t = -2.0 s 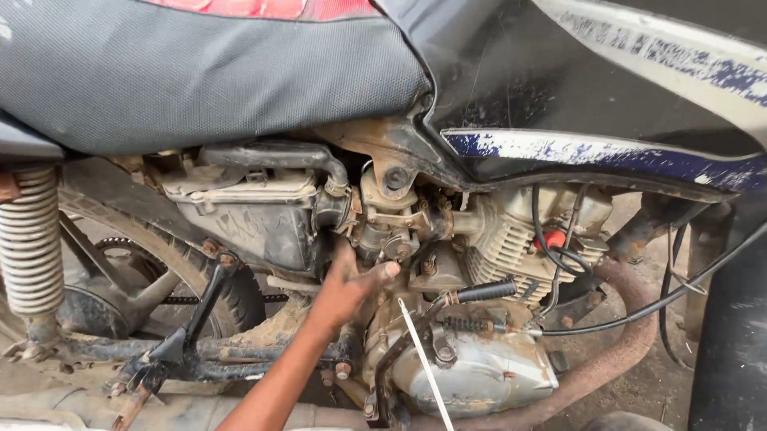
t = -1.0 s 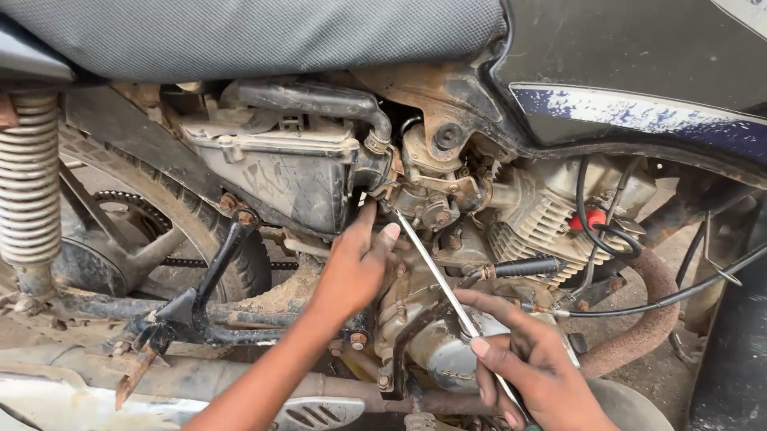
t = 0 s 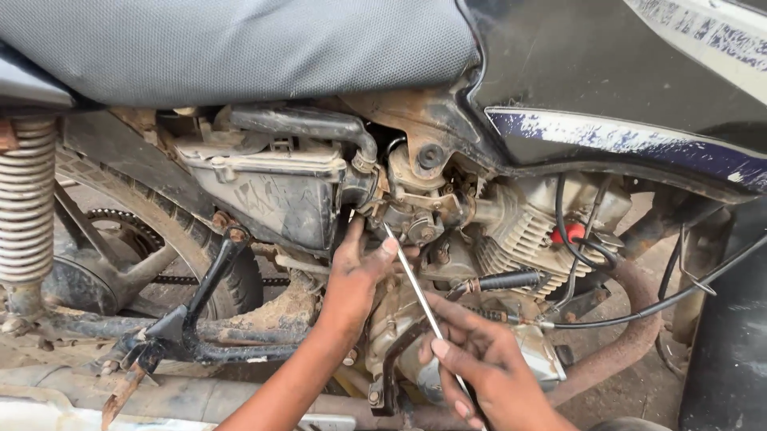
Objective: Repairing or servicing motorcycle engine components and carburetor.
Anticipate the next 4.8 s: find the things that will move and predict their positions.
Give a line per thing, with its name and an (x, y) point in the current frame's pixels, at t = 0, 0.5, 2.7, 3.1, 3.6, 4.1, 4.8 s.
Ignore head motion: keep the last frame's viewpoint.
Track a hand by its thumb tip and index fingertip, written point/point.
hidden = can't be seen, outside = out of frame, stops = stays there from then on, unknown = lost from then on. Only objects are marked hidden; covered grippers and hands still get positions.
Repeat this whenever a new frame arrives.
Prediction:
throttle cable with metal elbow end: (573, 274) (573, 274) (619, 249) (539, 219) (511, 200) (497, 203) (495, 226)
left hand: (389, 235)/(370, 210) (384, 239)/(364, 209) (528, 356)/(519, 315) (482, 272)/(479, 251) (408, 237)/(434, 233) (435, 266)/(437, 244) (417, 255)/(421, 227)
right hand: (435, 344)/(425, 296) (429, 346)/(417, 293) (624, 272)/(607, 252) (519, 242)/(514, 218) (494, 228)/(487, 220) (495, 236)/(499, 223) (485, 238)/(491, 215)

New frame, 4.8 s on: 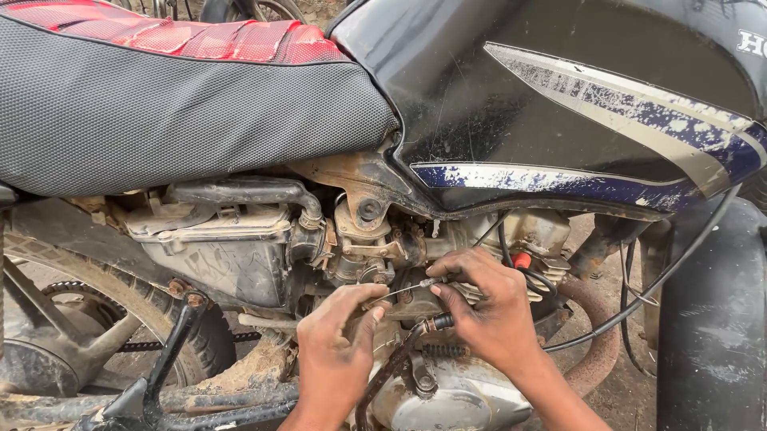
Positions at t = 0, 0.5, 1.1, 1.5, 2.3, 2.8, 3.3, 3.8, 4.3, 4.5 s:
throttle cable with metal elbow end: (443, 279) (449, 287) (432, 252) (432, 248) (425, 238) (464, 258) (436, 264) stops
left hand: (377, 313)/(377, 286) (413, 308)/(416, 274) (385, 267)/(386, 252) (366, 269)/(374, 253) (358, 281)/(358, 272) (343, 305)/(356, 272) (362, 318)/(363, 296) (365, 310)/(360, 288) (383, 311)/(376, 303) (376, 308)/(375, 297)
right hand: (436, 291)/(437, 271) (445, 296)/(445, 280) (423, 263)/(424, 247) (438, 256)/(432, 233) (432, 244)/(425, 227) (467, 258)/(462, 244) (442, 270)/(434, 253) stops

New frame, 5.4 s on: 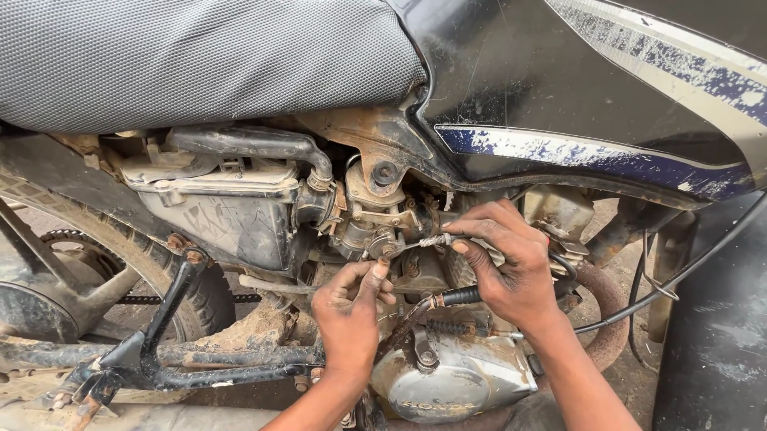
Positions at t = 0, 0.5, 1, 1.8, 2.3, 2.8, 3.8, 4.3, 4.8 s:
throttle cable with metal elbow end: (448, 238) (444, 243) (436, 270) (433, 274) (439, 273) (438, 266) (430, 272) (434, 270) (429, 254)
left hand: (384, 269)/(389, 271) (383, 263)/(390, 276) (379, 267)/(370, 266) (380, 274)/(381, 267) (390, 275)/(395, 271) (388, 275)/(391, 270) (374, 271)/(372, 264) (369, 269)/(366, 273) (371, 272)/(377, 270)
right hand: (451, 245)/(447, 226) (453, 253)/(448, 231) (410, 283)/(403, 265) (423, 301)/(393, 278) (411, 287)/(407, 275) (410, 263)/(411, 257) (399, 285)/(393, 276) (409, 280)/(404, 272) (407, 265)/(395, 257)

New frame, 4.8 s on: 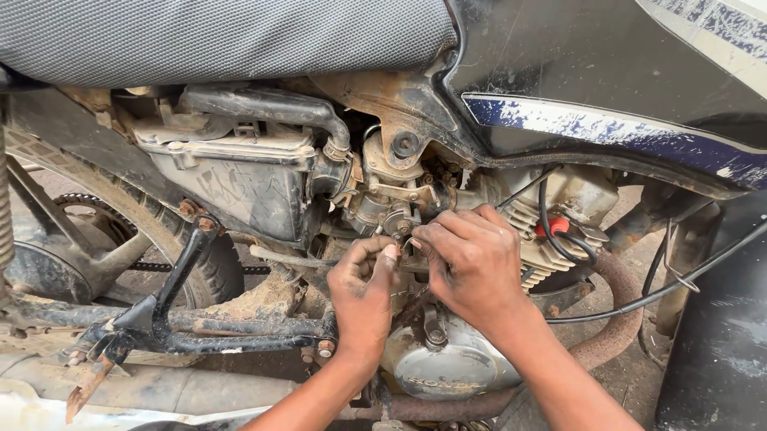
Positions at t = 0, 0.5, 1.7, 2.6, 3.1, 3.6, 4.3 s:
throttle cable with metal elbow end: (453, 236) (452, 238) (452, 211) (454, 217) stops
left hand: (391, 251)/(397, 250) (394, 247)/(388, 238) (400, 235)/(380, 215) (396, 221)/(390, 214) (413, 220)/(408, 204) (416, 231)/(392, 212) (425, 224)/(396, 208)
right hand: (431, 245)/(420, 235) (426, 243)/(423, 236) (438, 221)/(465, 210) (436, 230)/(466, 214) (436, 228)/(465, 214) (437, 224)/(455, 198) (434, 220)/(460, 207)

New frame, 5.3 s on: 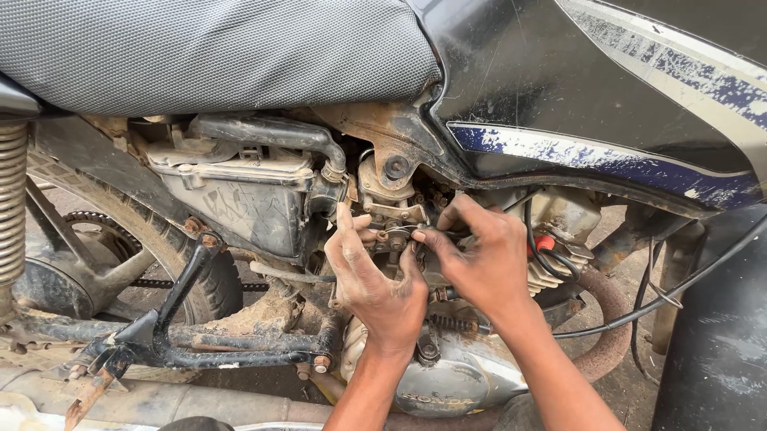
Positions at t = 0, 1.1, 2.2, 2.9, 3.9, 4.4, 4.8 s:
throttle cable with metal elbow end: (441, 230) (446, 228) (450, 236) (453, 241) (443, 240) (441, 232) (444, 230)
left hand: (408, 245)/(339, 204) (411, 235)/(370, 212) (418, 244)/(379, 245) (413, 241)/(387, 258) (404, 249)/(375, 251) (392, 258)/(374, 260) (408, 237)/(398, 222)
right hand: (417, 230)/(443, 228) (424, 230)/(439, 217) (421, 236)/(441, 230) (423, 242)/(447, 236) (419, 241)/(450, 240) (416, 237)/(440, 228) (433, 239)/(438, 220)

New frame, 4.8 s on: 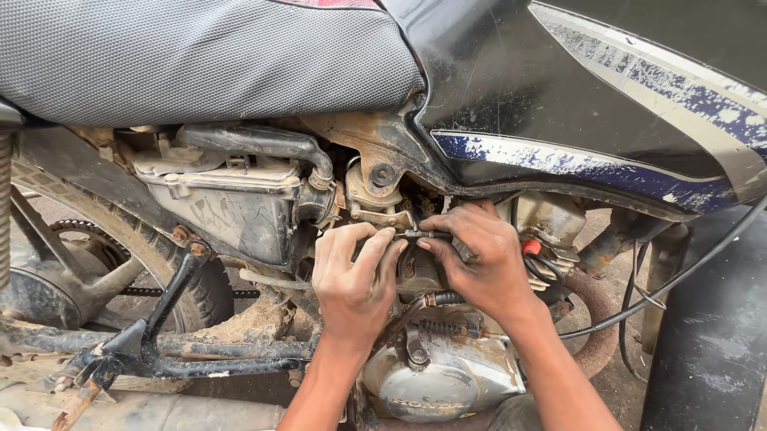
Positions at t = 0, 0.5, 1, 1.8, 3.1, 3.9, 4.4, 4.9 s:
throttle cable with metal elbow end: (433, 235) (436, 233) (438, 223) (432, 229) (427, 217) stops
right hand: (423, 244)/(428, 225) (429, 237)/(431, 224) (423, 236)/(446, 207) (433, 231)/(435, 212) (433, 220)/(441, 200) (436, 224)/(446, 212) (435, 223)/(440, 202) (433, 223)/(438, 202)

